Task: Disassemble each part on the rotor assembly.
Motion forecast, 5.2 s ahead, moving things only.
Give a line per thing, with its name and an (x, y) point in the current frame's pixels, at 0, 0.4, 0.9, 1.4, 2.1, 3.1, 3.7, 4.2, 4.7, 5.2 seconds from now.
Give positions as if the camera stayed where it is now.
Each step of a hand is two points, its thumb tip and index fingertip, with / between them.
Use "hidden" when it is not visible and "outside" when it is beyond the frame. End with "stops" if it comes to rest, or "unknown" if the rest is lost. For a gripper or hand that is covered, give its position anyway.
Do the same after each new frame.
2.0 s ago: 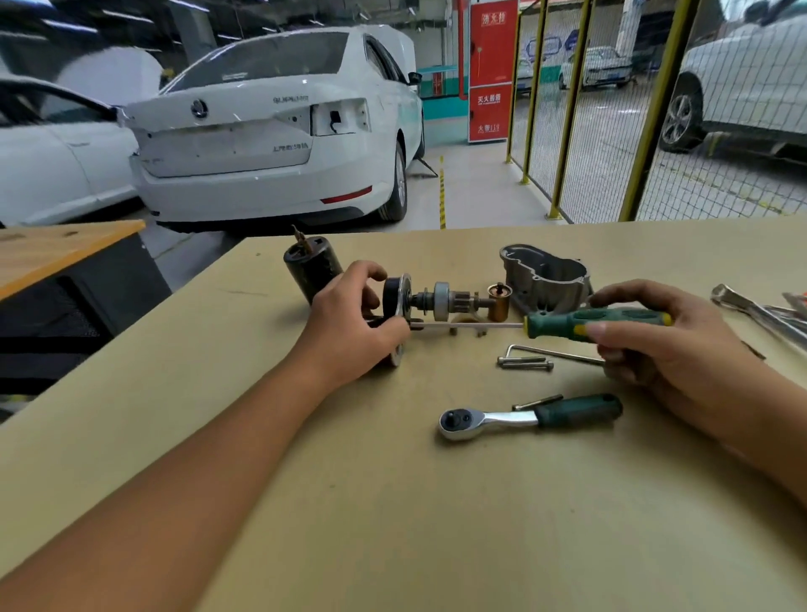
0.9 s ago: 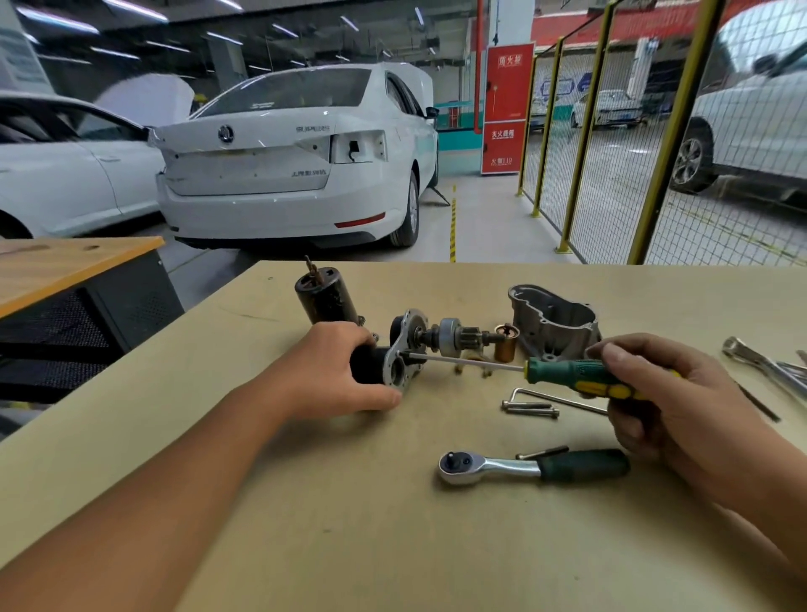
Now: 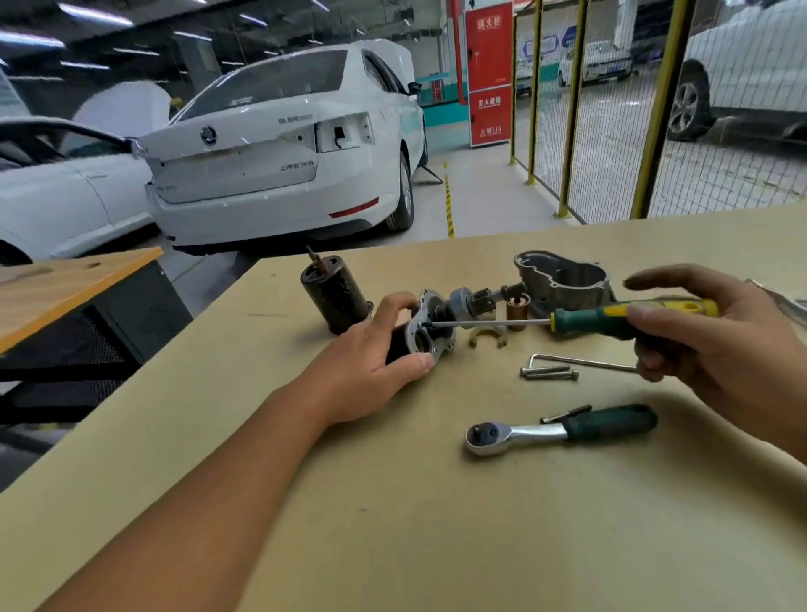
green and yellow screwdriver: (583, 321) (583, 314) (586, 317) (592, 319) (584, 313) (596, 317) (589, 310) (591, 308) (543, 223) (577, 265)
left hand: (429, 357)/(421, 311) (428, 353)/(432, 316) (427, 365)/(429, 320) (434, 370)/(433, 323) (430, 354)/(429, 308) (439, 370)/(432, 286) (436, 337)/(430, 286) (422, 323)/(428, 278) (416, 312)/(422, 278) (452, 384)/(445, 297)
right hand: (638, 316)/(621, 285) (649, 282)/(628, 279) (631, 285)/(624, 295) (648, 315)/(638, 281) (651, 280)/(628, 280) (648, 313)/(632, 285) (636, 329)/(630, 275) (653, 306)/(646, 252) (575, 170)/(586, 159) (633, 178)/(641, 201)

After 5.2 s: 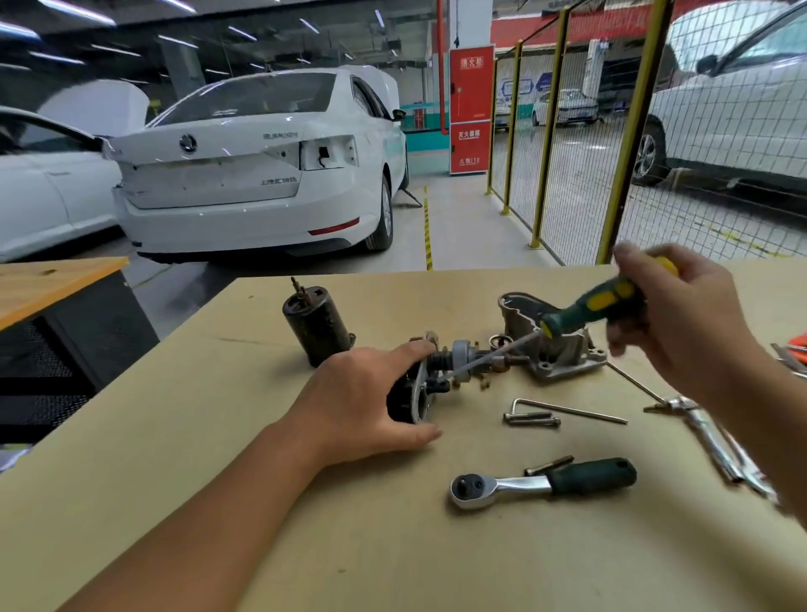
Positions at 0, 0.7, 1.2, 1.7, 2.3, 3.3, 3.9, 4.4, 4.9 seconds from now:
green and yellow screwdriver: (565, 321) (580, 379) (583, 397) (578, 403) (573, 405) (578, 410) (572, 410) (567, 405) (572, 395)
starter solenoid and pinion gear assembly: (421, 379) (420, 376) (421, 374) (419, 372) (419, 369) (427, 368) (425, 364) stops
left hand: (439, 433)/(434, 342) (446, 435)/(397, 386) (450, 427)/(405, 377) (445, 431)/(400, 368) (440, 434)/(408, 358) (443, 423)/(415, 365) (436, 396)/(424, 345) (421, 377)/(432, 334) (420, 374)/(418, 345)
right hand: (619, 245)/(625, 264) (652, 372)/(614, 340) (631, 440)/(606, 387) (618, 443)/(610, 408) (596, 439)/(588, 389) (601, 446)/(603, 400) (584, 436)/(590, 410) (594, 434)/(577, 389) (595, 433)/(594, 387)

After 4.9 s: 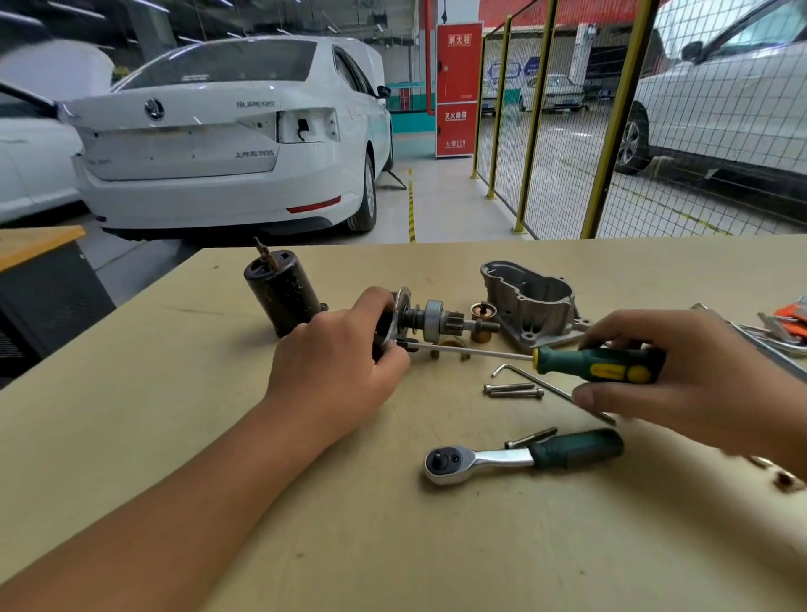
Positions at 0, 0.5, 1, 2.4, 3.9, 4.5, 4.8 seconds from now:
green and yellow screwdriver: (557, 361) (555, 356) (549, 349) (542, 349) stops
starter solenoid and pinion gear assembly: (398, 324) (400, 320) (394, 314) (383, 327) (383, 334) stops
left hand: (393, 340)/(392, 311) (395, 338)/(404, 334) (400, 334)/(401, 332) (384, 371)/(347, 337) (346, 324)/(350, 335) stops
right hand: (581, 400)/(580, 352) (612, 321)/(592, 341) (607, 324)/(584, 340) (591, 331)/(578, 336) (586, 354)/(574, 333) (602, 309)/(573, 332) (591, 332)/(575, 331)

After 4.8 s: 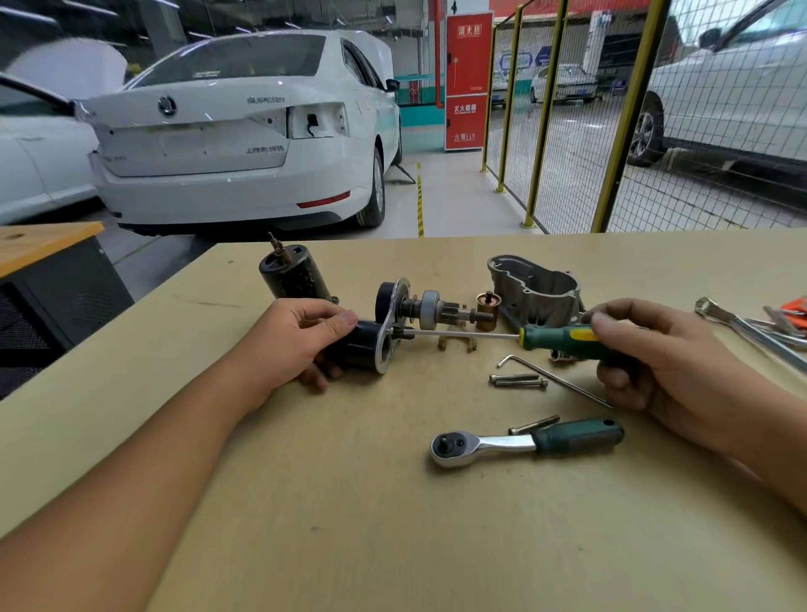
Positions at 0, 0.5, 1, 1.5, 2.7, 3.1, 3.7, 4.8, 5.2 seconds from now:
left hand: (355, 317)/(359, 329) (355, 315)/(359, 331) (356, 314)/(358, 328) (355, 315)/(358, 329) (358, 334)/(355, 328) stops
right hand: (594, 323)/(579, 322) (596, 308)/(573, 316) (605, 298)/(575, 316) (604, 312)/(579, 324) (597, 328)/(585, 326) (591, 339)/(583, 330) (601, 343)/(583, 312) (595, 358)/(579, 314) (595, 348)/(586, 320)

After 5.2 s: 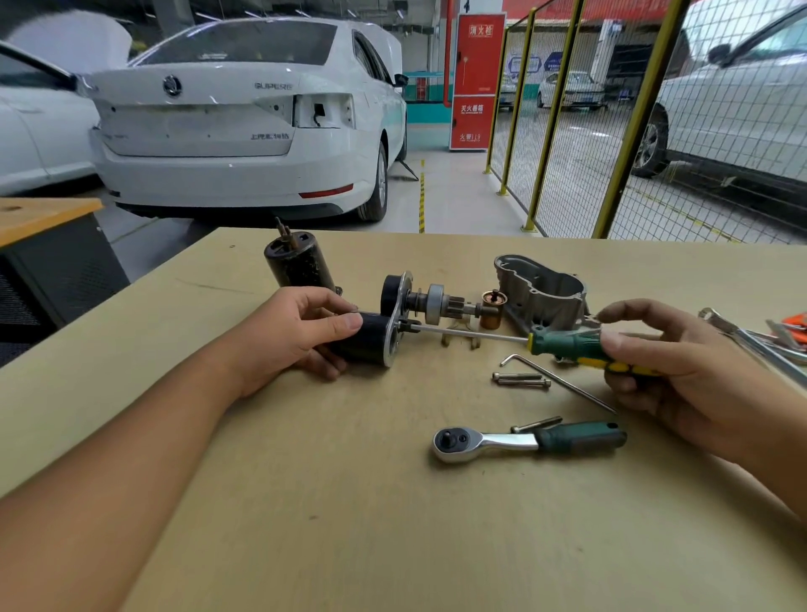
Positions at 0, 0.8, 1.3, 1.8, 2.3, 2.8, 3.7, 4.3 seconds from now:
left hand: (359, 322)/(360, 320) (359, 322)/(359, 319) (357, 322)/(359, 319) (358, 323)/(360, 321) (358, 323)/(360, 320) (356, 321)/(361, 321) (341, 317)/(350, 325) (341, 318)/(350, 326)
right hand: (603, 350)/(593, 322) (608, 315)/(585, 331) (612, 312)/(585, 331) (605, 330)/(590, 329) (606, 351)/(594, 320) (603, 340)/(590, 322) (599, 336)/(585, 332) (606, 339)/(586, 335)

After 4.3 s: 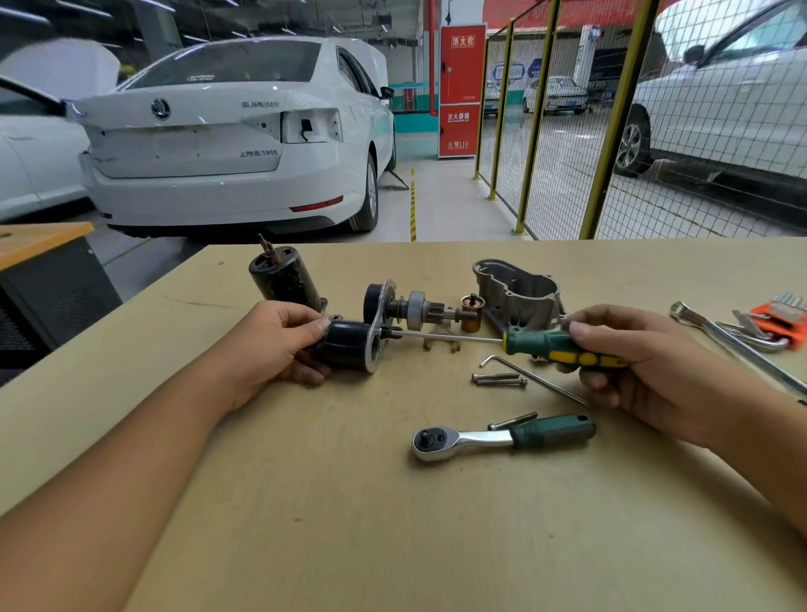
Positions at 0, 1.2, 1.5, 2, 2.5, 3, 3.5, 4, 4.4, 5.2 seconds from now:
right hand: (573, 336)/(557, 334) (575, 315)/(555, 330) (572, 341)/(560, 321) (569, 321)/(553, 327) (579, 312)/(552, 330) (574, 317)/(558, 326) (572, 345)/(562, 320) (570, 346)/(561, 320) (576, 339)/(566, 315) (576, 349)/(566, 318)

